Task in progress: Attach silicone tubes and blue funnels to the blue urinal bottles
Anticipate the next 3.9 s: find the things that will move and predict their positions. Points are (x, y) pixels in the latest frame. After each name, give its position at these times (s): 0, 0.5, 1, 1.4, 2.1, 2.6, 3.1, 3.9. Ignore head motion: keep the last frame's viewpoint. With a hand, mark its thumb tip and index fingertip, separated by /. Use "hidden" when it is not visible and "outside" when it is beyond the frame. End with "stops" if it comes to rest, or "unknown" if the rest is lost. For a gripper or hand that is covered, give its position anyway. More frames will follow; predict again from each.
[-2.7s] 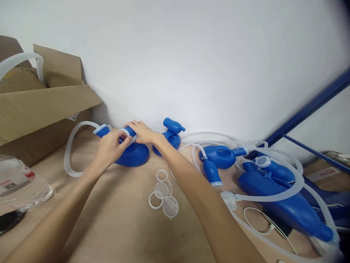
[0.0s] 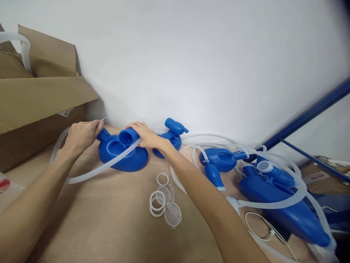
translucent tube with cap: (72, 180) (68, 189) (64, 187) (58, 198) (60, 192) (59, 192) (63, 188) (44, 189)
wide blue urinal bottle: (123, 156) (124, 155) (124, 155) (123, 155) (123, 155) (123, 155) (123, 156) (116, 160)
left hand: (104, 124)/(99, 130) (103, 122)/(98, 129) (102, 127)/(99, 124) (101, 126)/(99, 118) (103, 122)/(100, 126) (103, 125)/(90, 134) (100, 119)/(92, 133) (167, 203)/(162, 202)

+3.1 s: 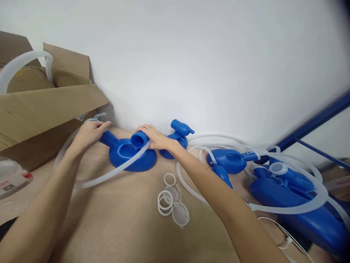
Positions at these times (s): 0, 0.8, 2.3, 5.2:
translucent tube with cap: (79, 185) (65, 185) (90, 188) (177, 191)
wide blue urinal bottle: (132, 156) (137, 149) stops
blue funnel: (140, 139) (140, 139) (137, 139) (142, 131)
left hand: (111, 122)/(104, 134) (173, 202)/(169, 202) (141, 149)/(137, 133) (143, 142)/(137, 121)
right hand: (143, 145)/(134, 135) (143, 145)/(134, 135) (147, 129)/(149, 128) outside

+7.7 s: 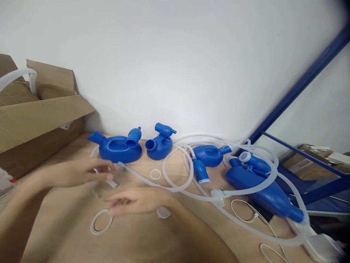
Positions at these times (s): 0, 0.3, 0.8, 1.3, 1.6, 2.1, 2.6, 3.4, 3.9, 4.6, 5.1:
white plastic ring: (151, 196) (151, 196) (153, 194) (163, 215) stops
large white plastic ring: (102, 221) (102, 221) (102, 221) (102, 222) (125, 217) (138, 217) stops
blue funnel with handle: (200, 170) (200, 170) (200, 170) (200, 170) (205, 160) (238, 144) (194, 187) (184, 157) (195, 152) (195, 153) (193, 160)
translucent tube with cap: (187, 148) (187, 148) (187, 148) (187, 148) (188, 148) (208, 118) (162, 131) (174, 134) (175, 131) (179, 132) (174, 140)
round translucent lid: (204, 181) (204, 181) (204, 181) (208, 174) (210, 170) (246, 162) (238, 208) (206, 160) (215, 158) (216, 157) (215, 160)
white plastic ring: (149, 200) (149, 200) (151, 199) (165, 218) stops
left hand: (116, 184)/(118, 175) (137, 216)/(149, 190) (156, 193)/(159, 179) (104, 235)/(123, 199) (131, 226)/(140, 196) (158, 196)/(169, 182) (174, 182)/(183, 148) (173, 148)/(172, 152) (178, 150)/(171, 163) (178, 161)/(168, 156) (180, 168)/(174, 171)
right hand: (107, 218)/(102, 210) (175, 216)/(168, 197) (166, 219)/(163, 195) (202, 177)/(208, 165) (208, 163)/(212, 155) (254, 148)/(244, 144) (215, 208)/(213, 172) (203, 155)/(198, 147) (209, 155)/(204, 147) (206, 162)/(204, 149) (209, 166)/(205, 159)

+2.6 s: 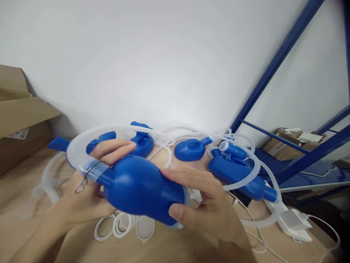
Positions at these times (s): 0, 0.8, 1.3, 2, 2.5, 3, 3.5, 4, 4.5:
blue funnel with handle: (142, 188) (151, 153) (160, 147) (161, 148) (159, 155) (162, 155) (139, 159) (139, 173) (137, 172)
translucent tube with cap: (112, 128) (144, 131) (146, 128) (151, 128) (147, 137) (147, 141) (158, 142) stops
round translucent lid: (186, 205) (176, 154) (184, 151) (183, 149) (181, 153) (192, 152) (162, 155) (180, 153) hidden
left hand: (129, 184)/(126, 144) (137, 146)/(142, 150) (142, 147)/(137, 162) (146, 159)/(138, 155) (151, 167)/(147, 170) (154, 179)/(151, 175) (146, 171)/(146, 151) (140, 189)/(149, 159) (138, 182)/(150, 161)
right hand: (162, 209)/(157, 168) (169, 150)/(167, 142) (175, 149)/(173, 141) (173, 157)/(169, 143) (173, 161)/(169, 154) (183, 161)/(181, 141) (156, 168)/(158, 141) (186, 148)/(172, 143) (151, 165)/(153, 167)

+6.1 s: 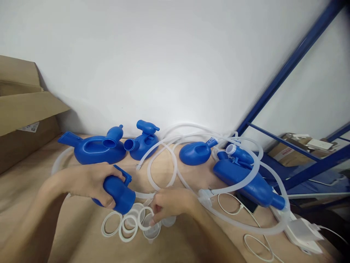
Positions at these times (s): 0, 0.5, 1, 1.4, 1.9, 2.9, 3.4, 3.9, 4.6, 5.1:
blue funnel with handle: (116, 194) (122, 202) (130, 213) (137, 224) stops
small blue urinal bottle: (195, 153) (195, 153) (195, 153) (195, 153) (197, 154) (177, 167) (174, 167) (170, 170) (167, 170) (177, 160)
translucent tube with cap: (162, 141) (162, 141) (162, 141) (162, 141) (162, 141) (186, 139) (187, 137) (189, 138) (198, 138) (210, 139)
right hand: (148, 224)/(159, 217) (203, 171)/(204, 163) (240, 158)/(257, 154) (243, 157)/(252, 155) (249, 154)/(253, 154) (199, 158)/(196, 159) (201, 158)/(202, 146) (201, 148)/(195, 153) (215, 145)/(210, 147) (224, 145)/(220, 146)

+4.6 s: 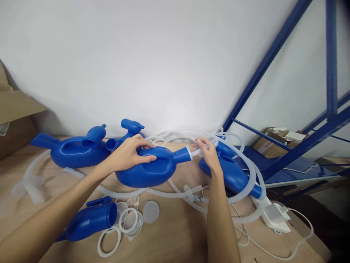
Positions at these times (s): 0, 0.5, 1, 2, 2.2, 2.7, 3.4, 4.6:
small blue urinal bottle: (148, 167) (160, 157) (165, 162) (173, 170) (173, 170) (173, 170) (174, 169) (174, 163)
translucent tube with cap: (183, 134) (192, 134) (188, 145) (182, 144) (182, 144) (182, 144) (182, 144) (218, 91)
left hand: (157, 157)/(156, 148) (171, 144)/(165, 140) unknown
right hand: (196, 140)/(193, 142) (202, 139)/(200, 140) (195, 164)/(189, 160) (197, 144)/(193, 148) (196, 145)/(194, 151) (196, 146)/(194, 150) (194, 139)/(191, 141) (271, 112)/(270, 107)

